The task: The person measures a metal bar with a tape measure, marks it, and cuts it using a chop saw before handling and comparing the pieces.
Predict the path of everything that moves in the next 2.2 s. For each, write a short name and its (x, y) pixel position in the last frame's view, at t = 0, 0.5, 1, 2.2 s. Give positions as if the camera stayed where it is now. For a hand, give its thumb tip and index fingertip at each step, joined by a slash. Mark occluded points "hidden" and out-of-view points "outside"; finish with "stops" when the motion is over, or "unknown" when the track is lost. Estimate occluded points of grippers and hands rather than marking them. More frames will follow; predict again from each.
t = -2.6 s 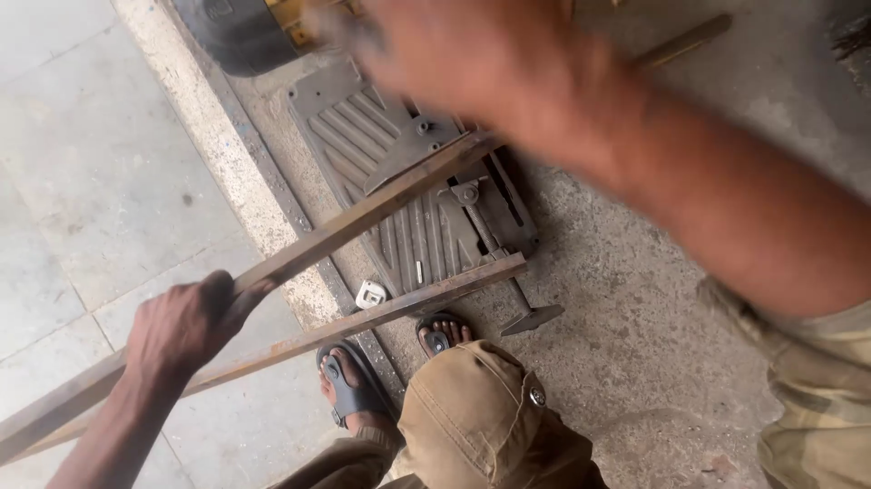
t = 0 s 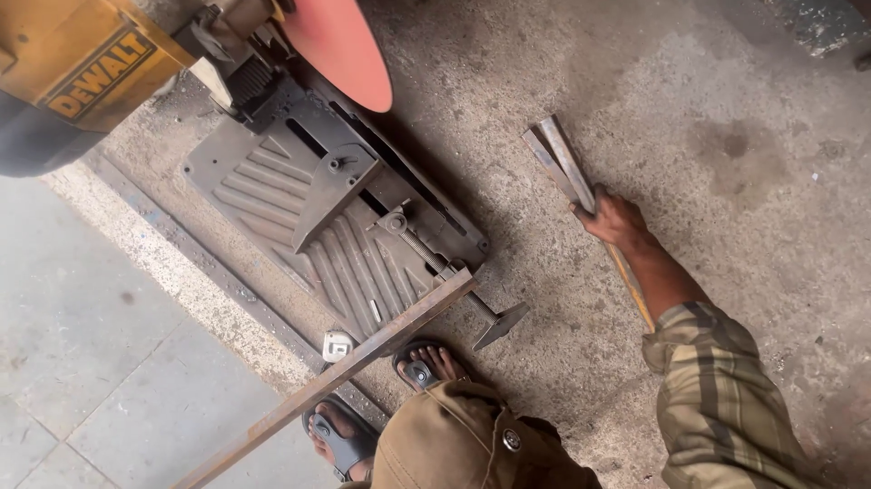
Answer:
long rusty square metal bar: (259, 432) (259, 432) (259, 432) (286, 301)
pair of short square metal bars: (603, 224) (605, 227) (602, 218) (595, 267)
right hand: (575, 206)/(597, 192) (569, 206)/(598, 189) (565, 212)/(590, 183) (493, 164)/(468, 152)

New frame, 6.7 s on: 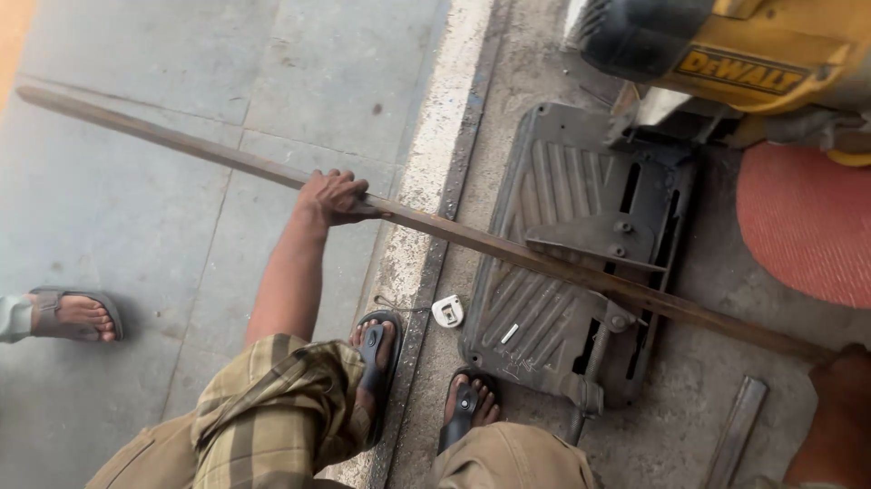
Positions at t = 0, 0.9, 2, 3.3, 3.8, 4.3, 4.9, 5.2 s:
long rusty square metal bar: (476, 240) (556, 253) (562, 246) (550, 248) stops
blue and white tape measure: (448, 311) (448, 311) (448, 311) (489, 286) (442, 286) (449, 289) (361, 261) (332, 251)
small white chalk stick: (509, 333) (509, 333) hidden (769, 470) hidden hidden hidden hidden
left hand: (384, 214)/(361, 193) (435, 232)/(393, 225) (446, 245)/(450, 194) (514, 297)/(526, 283) (484, 271)/(506, 277) (487, 301)/(493, 278) (387, 277)/(379, 278) (353, 262)/(345, 263)
right hand: (805, 334)/(855, 319) (740, 310)/(790, 311) (555, 357)/(540, 331) (772, 479)/(780, 473) (608, 365)/(602, 357) (498, 313)/(487, 309) (705, 282)/(688, 294) (744, 300)/(725, 325)

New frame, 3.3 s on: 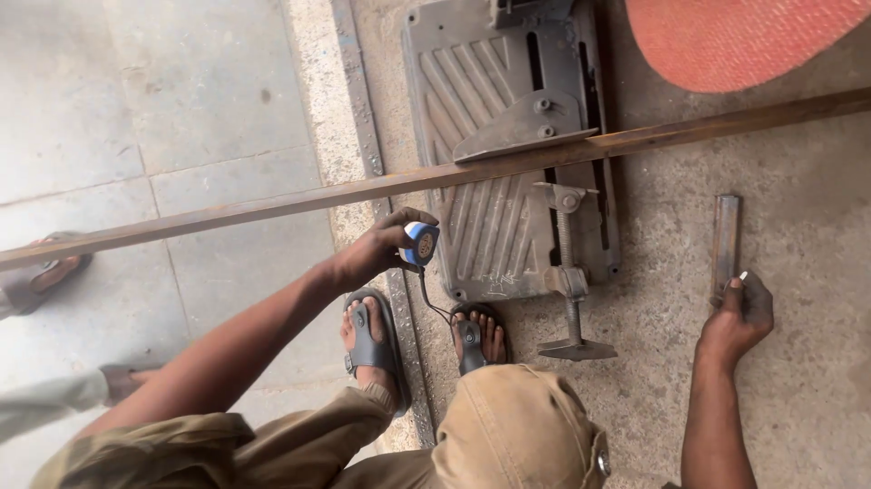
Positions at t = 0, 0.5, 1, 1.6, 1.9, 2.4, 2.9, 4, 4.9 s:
blue and white tape measure: (419, 243) (360, 266) (368, 266) (296, 279) (265, 284) (279, 249) (276, 222) (312, 200) (309, 201)
left hand: (413, 245)/(428, 226) (336, 240)/(371, 233) (354, 265)/(358, 240) (298, 285)/(299, 289) (263, 288)/(263, 291) (289, 259)/(285, 258) (304, 232)/(307, 227) (348, 205)/(336, 208) (346, 204)/(329, 213)
right hand: (733, 284)/(739, 275) (513, 263)/(509, 259) (381, 269)/(377, 271) (559, 144)/(552, 163) (618, 140)/(614, 172) (529, 204)/(513, 224) (824, 150)/(783, 154) (765, 116)/(752, 122) (761, 116)/(743, 126)

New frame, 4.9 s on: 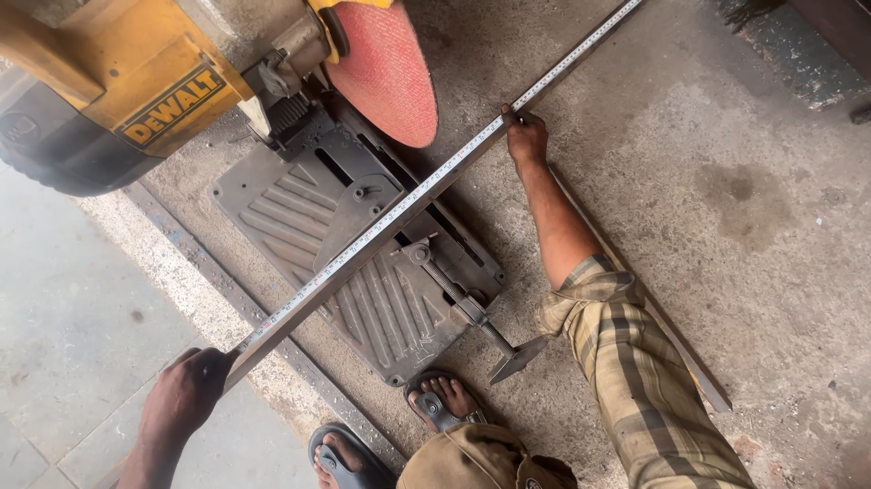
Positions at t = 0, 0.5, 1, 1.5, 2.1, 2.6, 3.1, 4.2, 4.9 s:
blue and white tape measure: (212, 367) (215, 368) (202, 377) (178, 422) (247, 381) (299, 342) (261, 371) (302, 348) (238, 381)
left hand: (229, 355)/(221, 370) (232, 357)/(226, 368) (224, 363)/(215, 376) (204, 419)/(190, 405) (260, 384)/(250, 384) (317, 338)/(302, 352) (277, 360)/(279, 359) (331, 349)/(317, 317) (252, 399)/(262, 382)
right hand: (503, 105)/(502, 115) (500, 106)/(502, 117) (467, 169)/(473, 187) (477, 170)/(475, 174) (532, 153)/(531, 166) (500, 185)/(491, 180) (530, 176)/(525, 191) (514, 207)/(506, 200) (518, 180)/(512, 179)

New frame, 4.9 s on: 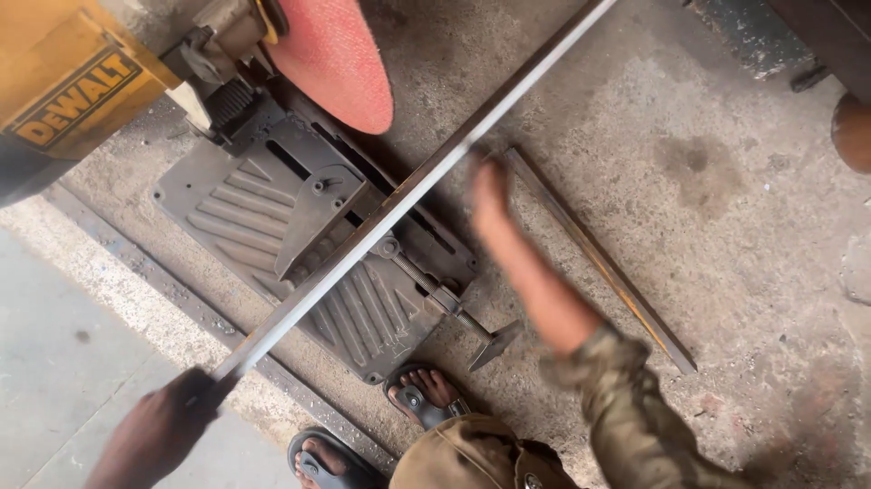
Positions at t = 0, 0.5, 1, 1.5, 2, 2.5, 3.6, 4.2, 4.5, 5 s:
blue and white tape measure: (201, 390) (235, 373) (209, 409) (212, 407) (208, 406) (213, 396) (212, 399) (201, 400) outside (138, 452)
left hand: (219, 406)/(229, 388) (247, 376)/(239, 381) (223, 403)/(215, 410) (231, 402)/(223, 410) (229, 401)/(219, 417) (230, 388)/(216, 412) (234, 386)/(220, 410) (216, 382)/(207, 399) outside (147, 454)/(149, 453)
right hand: (475, 151)/(468, 151) (443, 167)/(439, 167) (528, 86)/(525, 88) (523, 92)/(521, 100) (520, 95)/(518, 104) (522, 90)/(523, 101) (517, 95)/(507, 115) (520, 145)/(508, 148) (524, 144)/(522, 153) (487, 148)/(488, 162)

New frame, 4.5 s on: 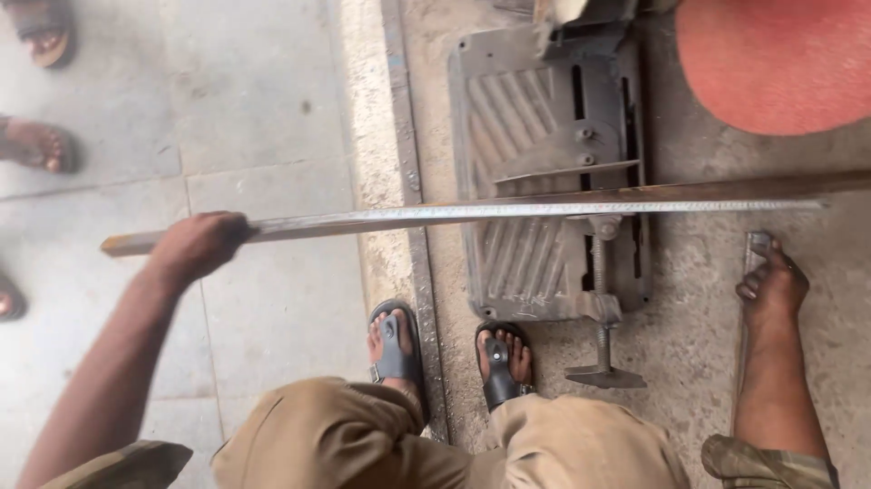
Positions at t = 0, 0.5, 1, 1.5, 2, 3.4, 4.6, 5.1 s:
blue and white tape measure: (231, 230) (308, 207) (391, 182) (512, 171) (462, 202) (523, 193) stops
left hand: (256, 229)/(249, 236) (313, 214)/(311, 214) (402, 190)/(397, 189) (531, 176)/(497, 185) (478, 207)/(450, 212) (535, 200)/(515, 204) (538, 201)/(520, 204) (536, 205)/(513, 211)
right hand: (769, 237)/(756, 242) (729, 211)/(716, 224) (787, 209)/(763, 203) (793, 188)/(782, 182) outside outside/(863, 179) outside/(870, 178) (862, 189)/(843, 188)

